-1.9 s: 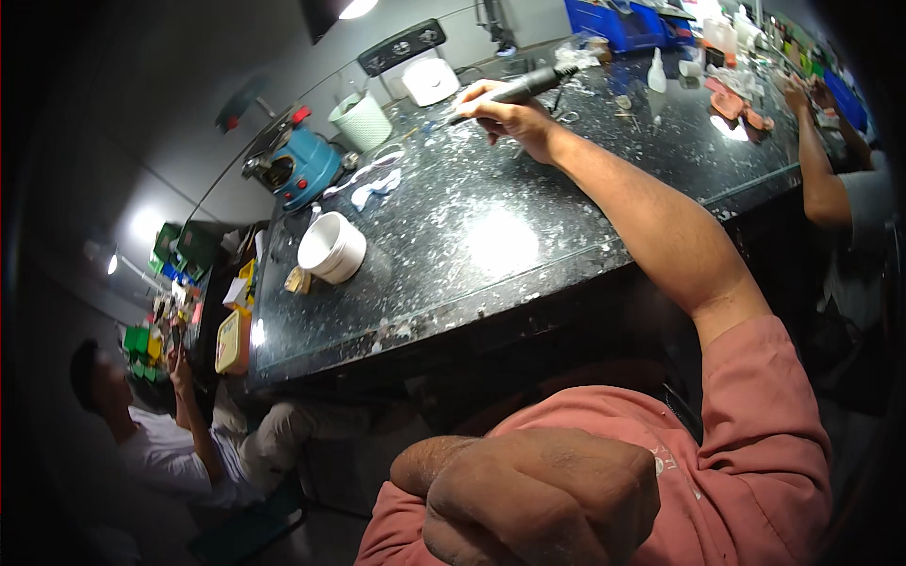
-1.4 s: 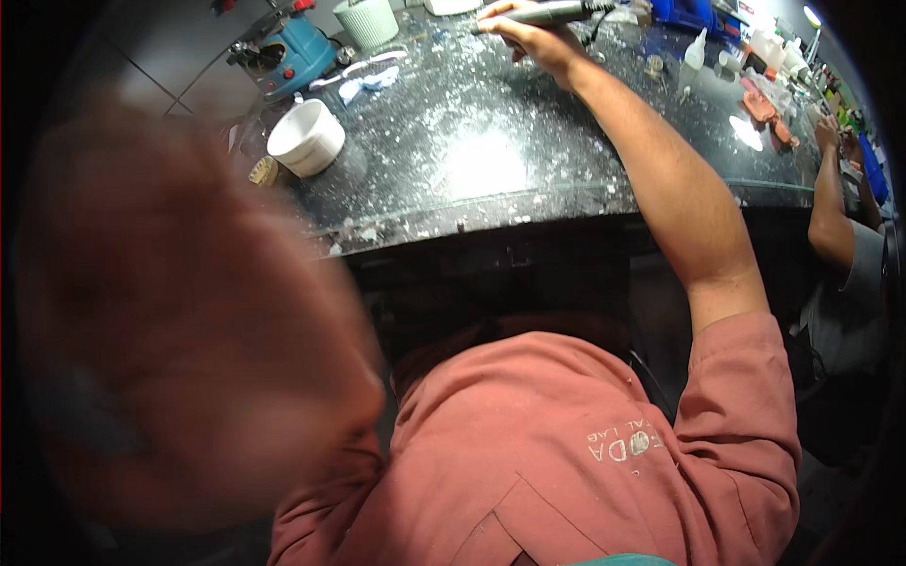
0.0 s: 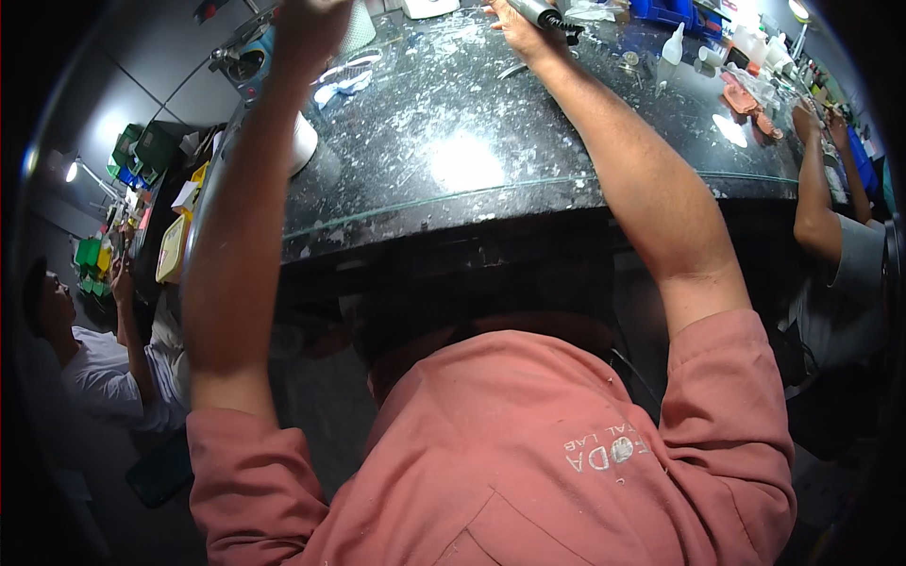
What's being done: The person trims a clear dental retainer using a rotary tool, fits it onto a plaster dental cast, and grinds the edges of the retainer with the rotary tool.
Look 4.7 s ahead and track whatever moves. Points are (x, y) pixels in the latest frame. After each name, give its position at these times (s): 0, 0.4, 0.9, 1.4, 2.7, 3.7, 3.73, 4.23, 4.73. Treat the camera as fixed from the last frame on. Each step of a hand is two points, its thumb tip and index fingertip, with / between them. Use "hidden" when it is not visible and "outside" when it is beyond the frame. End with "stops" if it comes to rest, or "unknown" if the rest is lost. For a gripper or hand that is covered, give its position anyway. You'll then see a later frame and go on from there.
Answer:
gray rotary tool handpiece: (532, 10) (559, 6) (505, 9) (548, 9) outside (517, 12) stops
clear dental retainer: hidden (448, 27) (439, 20) (420, 51) (407, 43) (404, 53) stops
left hand: outside (436, 32)/(422, 32) (434, 30)/(427, 14) (407, 67)/(409, 54) (400, 65)/(399, 47) (397, 72)/(396, 56) stops
right hand: (481, 2)/outside outside (447, 16)/outside (479, 4)/outside outside (457, 8)/outside (454, 5)/outside (458, 7)/(452, 3) (463, 1)/(454, 2)

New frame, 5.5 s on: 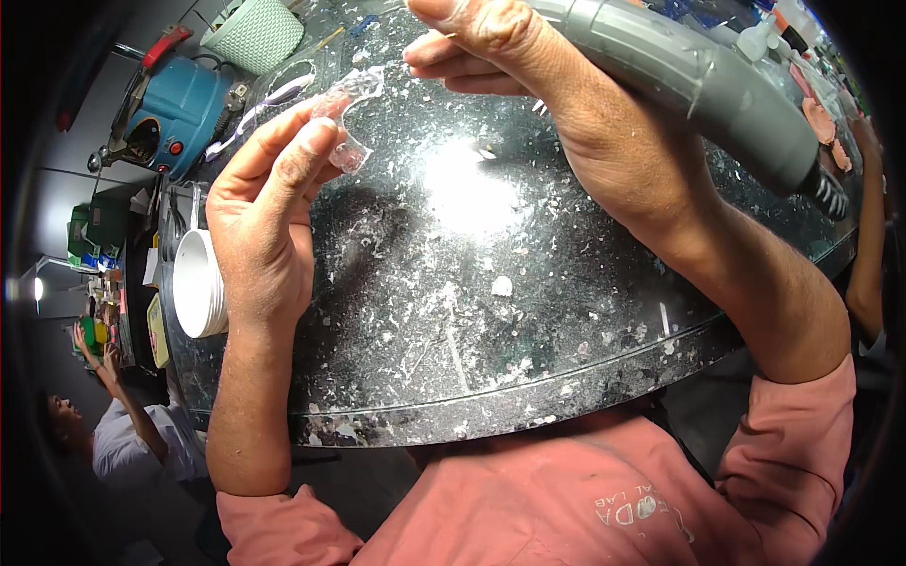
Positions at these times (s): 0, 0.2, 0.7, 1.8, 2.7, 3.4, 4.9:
gray rotary tool handpiece: (651, 57) (672, 55) (630, 83) (608, 92) (690, 56) (607, 129) (736, 57)
clear dental retainer: (344, 102) (350, 96) (340, 108) (364, 130) (352, 103) (361, 120) (372, 107)
left hand: (307, 138)/(318, 102) (315, 144)/(317, 101) (335, 163)/(313, 104) (347, 170)/(337, 117) (322, 158)/(307, 108) (340, 166)/(330, 112) (319, 165)/(317, 127)
right hand: outside outside (392, 49)/(410, 11) (487, 34)/(413, 26) (426, 83)/outside (407, 124)/(323, 20) outside

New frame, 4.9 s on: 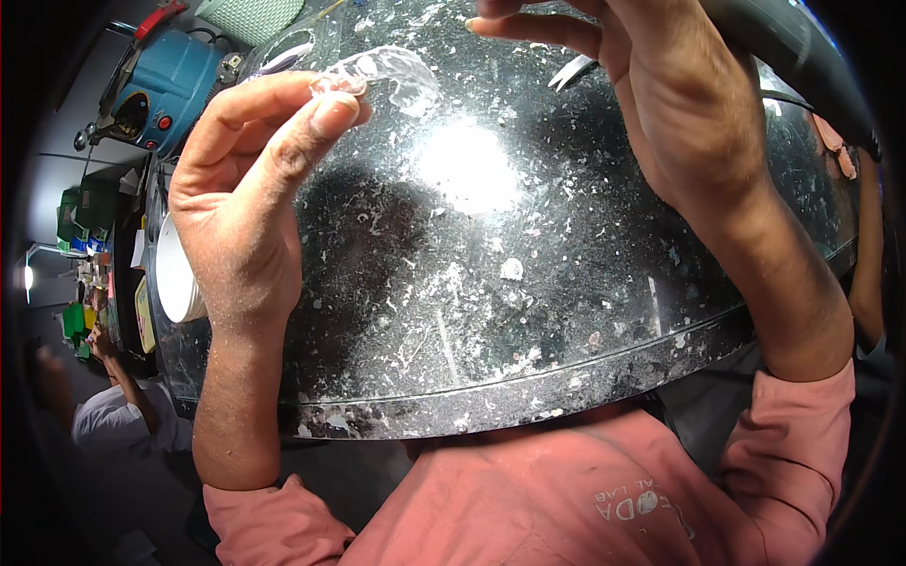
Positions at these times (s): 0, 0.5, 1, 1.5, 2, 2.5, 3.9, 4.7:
gray rotary tool handpiece: (779, 42) (673, 19) (641, 19) outside (616, 14) hidden hidden hidden
clear dental retainer: (379, 65) (361, 58) (361, 73) (359, 71) (360, 76) (368, 78) hidden (378, 88)
left hand: (317, 125)/(317, 86) (311, 115)/(298, 82) (312, 116)/(298, 95) (314, 112)/(299, 95) (314, 122)/(300, 95) (325, 125)/(306, 104) unknown
right hand: outside outside outside outside (434, 71)/(429, 5) unknown

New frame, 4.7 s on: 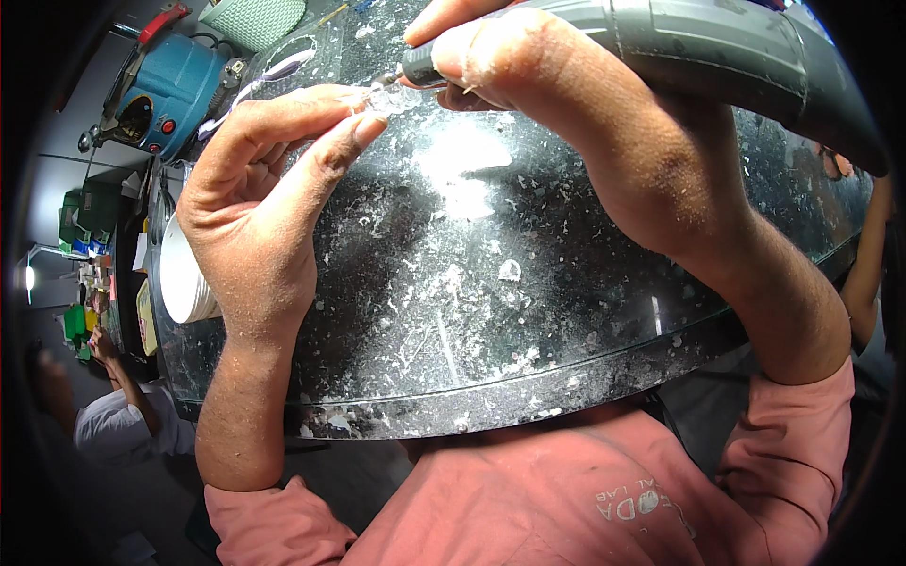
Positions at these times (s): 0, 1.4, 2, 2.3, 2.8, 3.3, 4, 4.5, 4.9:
clear dental retainer: (388, 99) (405, 114) (407, 110) (386, 83) (389, 91) (395, 98) (401, 102) (404, 109) (407, 111)
left hand: (355, 144)/(340, 105) (372, 159)/(358, 112) (371, 151)/(360, 116) (327, 124)/(328, 100) (340, 135)/(341, 100) (354, 137)/(350, 100) (364, 143)/(358, 103) (368, 147)/(360, 110) (371, 148)/(360, 112)

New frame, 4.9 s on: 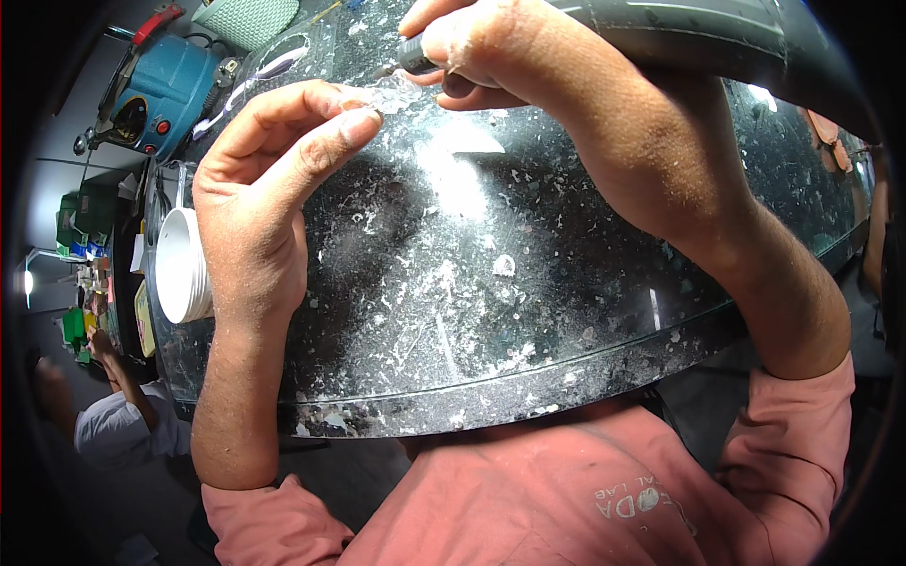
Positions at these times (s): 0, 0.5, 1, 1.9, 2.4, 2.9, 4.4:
clear dental retainer: (385, 98) (387, 102) (386, 102) (386, 102) (350, 60) (349, 69) (392, 99)

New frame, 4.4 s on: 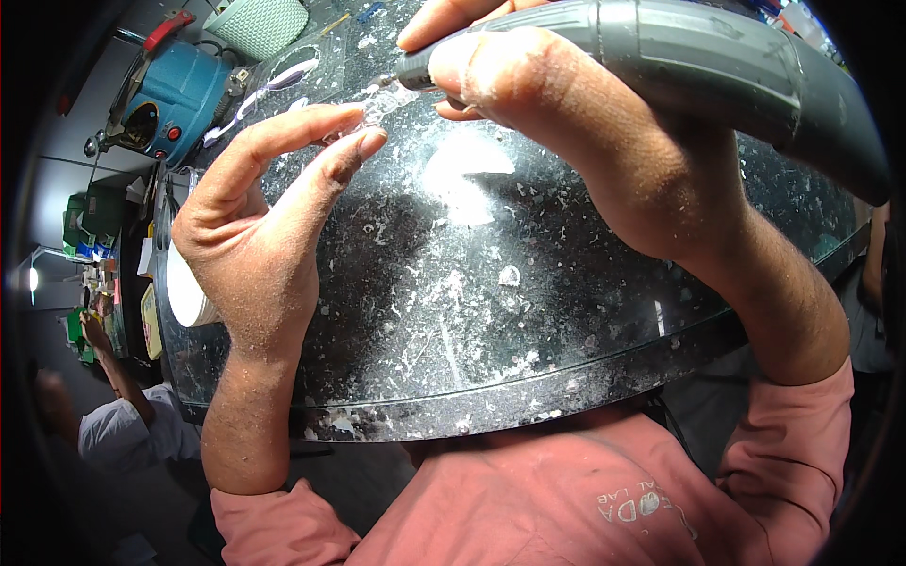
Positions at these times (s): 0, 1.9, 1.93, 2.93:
left hand: (352, 156)/(338, 119) (367, 159)/(352, 132) (367, 160)/(351, 133) (368, 167)/(356, 124)

